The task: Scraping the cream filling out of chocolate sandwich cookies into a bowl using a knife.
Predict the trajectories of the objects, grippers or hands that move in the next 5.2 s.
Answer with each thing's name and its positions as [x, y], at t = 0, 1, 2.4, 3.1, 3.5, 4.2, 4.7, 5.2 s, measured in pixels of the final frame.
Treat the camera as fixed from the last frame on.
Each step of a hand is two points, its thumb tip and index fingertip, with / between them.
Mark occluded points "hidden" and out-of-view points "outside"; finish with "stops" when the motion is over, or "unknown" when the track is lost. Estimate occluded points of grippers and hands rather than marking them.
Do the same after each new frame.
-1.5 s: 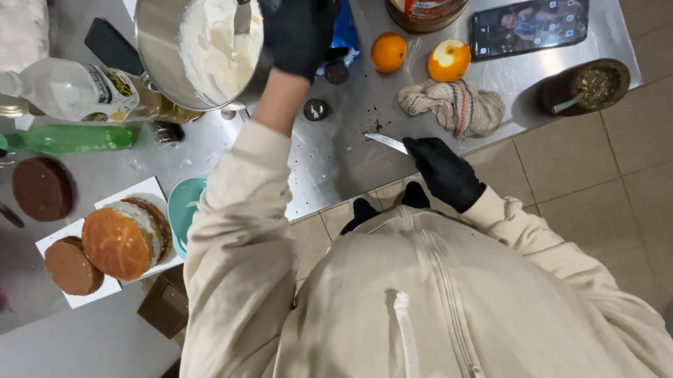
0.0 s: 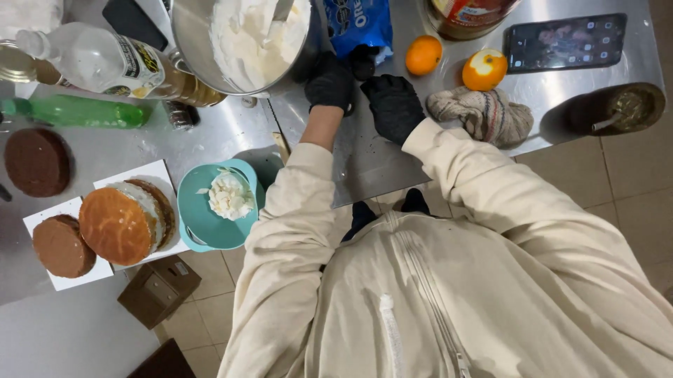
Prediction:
black-handled knife: hidden [402, 140] [408, 159] [407, 156] [429, 147] stops
blue Oreo package: [359, 25] [361, 47] [362, 95] stops
left hand: [344, 62]/[327, 51] [343, 60]/[324, 44] [323, 115]/[328, 101] [321, 141]/[317, 115] [326, 195]/[323, 179] [330, 199]/[314, 174] [351, 248]/[356, 240] [345, 206]/[365, 200]
right hand: [377, 103]/[362, 85] [389, 82]/[374, 78] [435, 166]/[426, 160] [421, 166]/[418, 152] [445, 161]/[443, 145] [392, 134]/[390, 128] [351, 143]/[345, 143] [316, 205]/[330, 212]

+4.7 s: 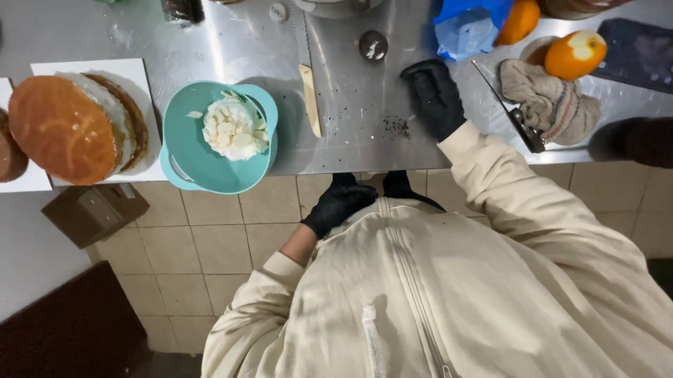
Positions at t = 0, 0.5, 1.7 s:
left hand: [366, 200]/[373, 193] [364, 156]/[384, 155] [198, 168]/[223, 137]
right hand: [415, 78]/[406, 76] [354, 140]/[365, 152] [404, 106]/[391, 120]

